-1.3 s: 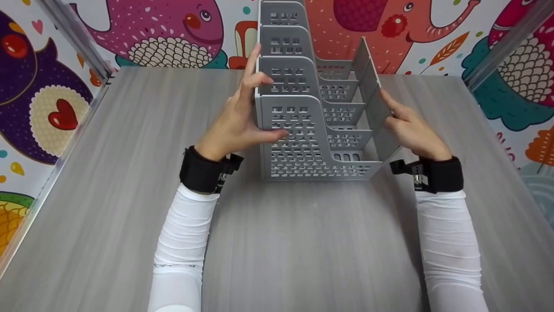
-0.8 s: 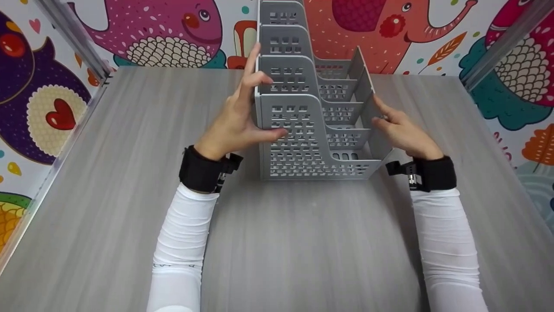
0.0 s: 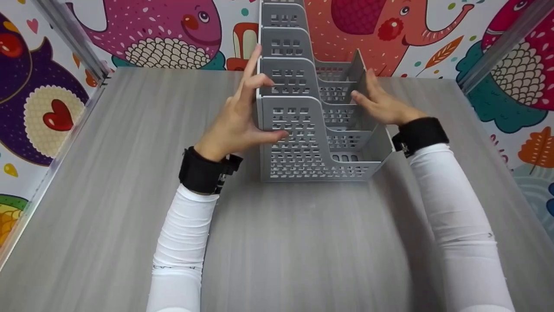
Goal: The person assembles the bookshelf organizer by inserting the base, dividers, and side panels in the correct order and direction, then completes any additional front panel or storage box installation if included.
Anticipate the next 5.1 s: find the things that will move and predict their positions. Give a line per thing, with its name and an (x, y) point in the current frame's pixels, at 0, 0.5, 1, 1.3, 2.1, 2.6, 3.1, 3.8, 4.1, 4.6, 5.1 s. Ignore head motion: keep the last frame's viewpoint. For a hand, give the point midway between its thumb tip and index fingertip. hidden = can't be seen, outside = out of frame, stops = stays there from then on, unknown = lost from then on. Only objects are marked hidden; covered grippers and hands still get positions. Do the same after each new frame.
gray plastic file organizer: (313, 114) (313, 114) (313, 114) (313, 114) (312, 113) (297, 105) (306, 92) (318, 78) (321, 74) (321, 71) (321, 68)
left hand: (280, 112) (280, 112) (281, 112) (281, 112) (282, 111) (232, 80) (252, 99) (265, 127) (267, 117) stops
right hand: (360, 85) (351, 93) (346, 103) (345, 105) (347, 106) (353, 128) (332, 148) (341, 129) (347, 122) stops

